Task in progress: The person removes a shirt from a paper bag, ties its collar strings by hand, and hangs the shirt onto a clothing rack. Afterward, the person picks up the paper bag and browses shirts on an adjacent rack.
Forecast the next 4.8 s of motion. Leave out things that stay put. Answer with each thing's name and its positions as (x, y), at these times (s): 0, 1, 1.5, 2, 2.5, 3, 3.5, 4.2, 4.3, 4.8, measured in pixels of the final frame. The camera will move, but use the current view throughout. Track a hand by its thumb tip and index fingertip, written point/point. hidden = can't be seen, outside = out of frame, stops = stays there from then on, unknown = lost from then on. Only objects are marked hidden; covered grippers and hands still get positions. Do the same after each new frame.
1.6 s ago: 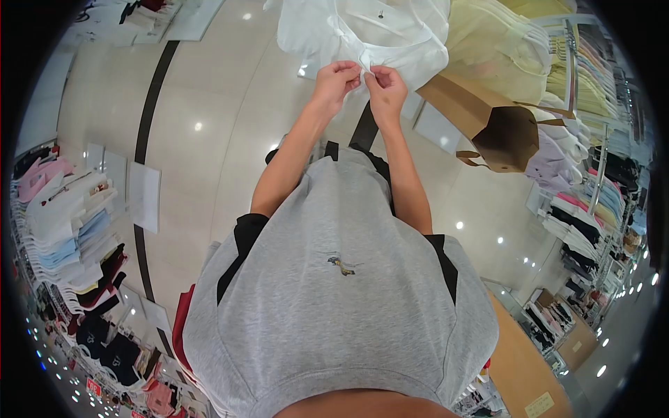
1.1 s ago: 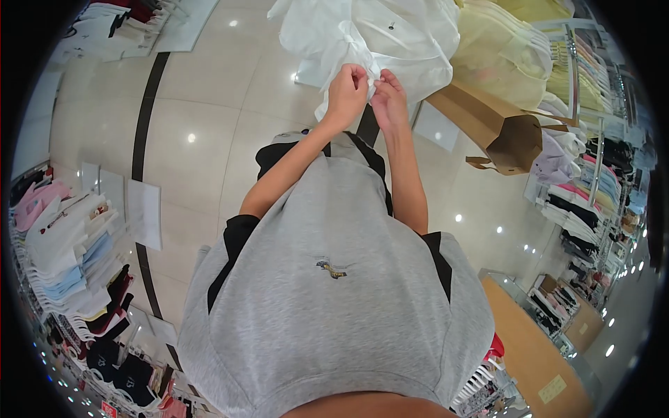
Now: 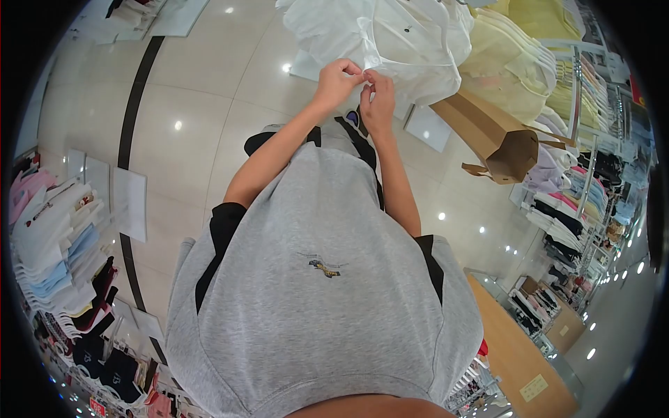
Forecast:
left hand: (364, 76)/(358, 74) (338, 53)/(337, 50) (351, 60)/(349, 60) (356, 64)/(360, 68) (359, 67)/(363, 72) (364, 66)/(365, 68) stops
right hand: (368, 87)/(369, 74) (368, 62)/(360, 50) (376, 59)/(376, 56) (373, 69)/(376, 68) (382, 71)/(380, 65) (374, 77)/(374, 68) (372, 82)/(376, 84) (374, 75)/(375, 69) stops

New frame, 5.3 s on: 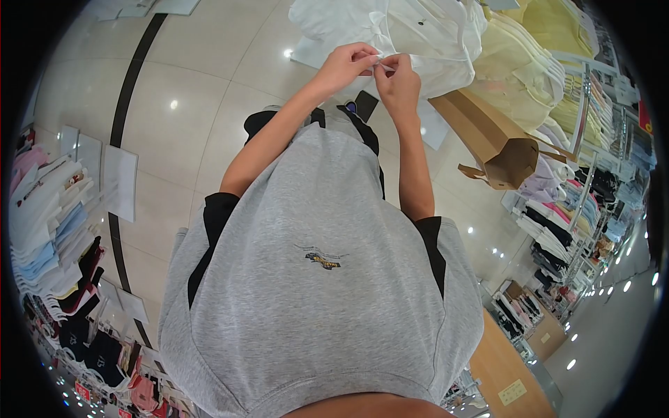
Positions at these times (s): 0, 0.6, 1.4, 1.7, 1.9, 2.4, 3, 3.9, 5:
left hand: (375, 58)/(378, 57) (376, 60)/(375, 54) (370, 52)/(372, 51) (371, 53)/(375, 51) (371, 53)/(375, 51) (371, 55)/(375, 52) (369, 58)/(374, 48) (364, 50)/(366, 40) (373, 56)/(377, 50)
right hand: (376, 65)/(387, 62) (383, 59)/(395, 54) (380, 59)/(383, 56) (381, 58)/(385, 54) (380, 57)/(387, 56) (380, 58)/(387, 56) (380, 58)/(385, 56) (373, 57)/(376, 50) (374, 56)/(383, 48)

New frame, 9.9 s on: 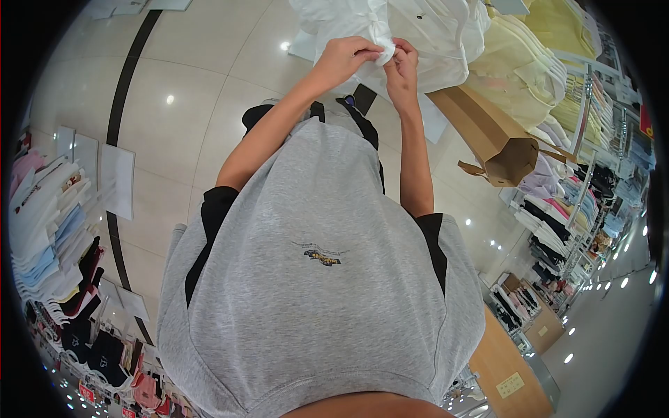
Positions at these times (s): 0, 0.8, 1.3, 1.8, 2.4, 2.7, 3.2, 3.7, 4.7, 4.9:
left hand: (374, 56)/(380, 48) (372, 48)/(374, 44) (380, 57)/(379, 53) (373, 62)/(371, 42) (368, 56)/(363, 54) (357, 60)/(353, 54) (346, 63)/(345, 61) (359, 63)/(354, 69) stops
right hand: (382, 56)/(382, 49) (381, 57)/(384, 49) (362, 63)/(368, 53) (380, 62)/(378, 50) (356, 72)/(360, 73) (376, 71)/(373, 68) (380, 70)/(381, 71) (373, 68)/(378, 63) (366, 70)/(374, 64) (365, 70)/(372, 65)

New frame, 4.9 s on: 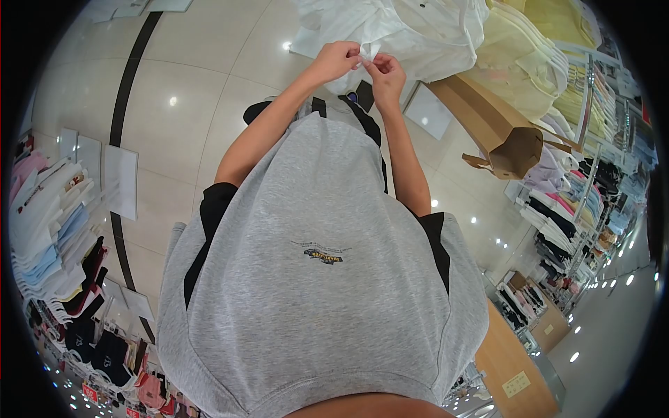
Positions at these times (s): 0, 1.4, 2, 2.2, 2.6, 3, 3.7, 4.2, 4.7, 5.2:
left hand: (360, 58)/(354, 61) (362, 57)/(362, 52) (365, 56)/(364, 56) (367, 50)/(366, 54) (362, 46)/(367, 40) (357, 49)/(361, 38) (358, 50)/(359, 43) (358, 50)/(357, 44) (361, 51)/(362, 45) (363, 53)/(367, 47)

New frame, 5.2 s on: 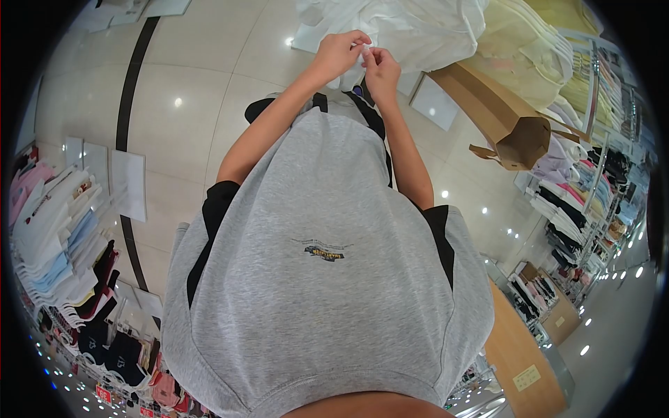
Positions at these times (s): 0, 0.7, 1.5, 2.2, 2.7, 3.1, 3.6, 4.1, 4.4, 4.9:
left hand: (362, 46)/(366, 41) (354, 45)/(366, 41) (362, 47)/(361, 38) (361, 43)/(361, 35) (361, 62)/(360, 54) (347, 48)/(346, 45) (347, 35)/(344, 33) (349, 36)/(347, 32) (348, 43)/(349, 36) (353, 41)/(353, 41)
right hand: (366, 50)/(367, 52) (364, 44)/(369, 44) (364, 48)/(366, 45) (360, 54)/(366, 44) (352, 63)/(355, 60) (362, 65)/(356, 57) (363, 65)/(360, 57) (368, 74)/(356, 60) (358, 65)/(356, 58) (365, 52)/(364, 46)

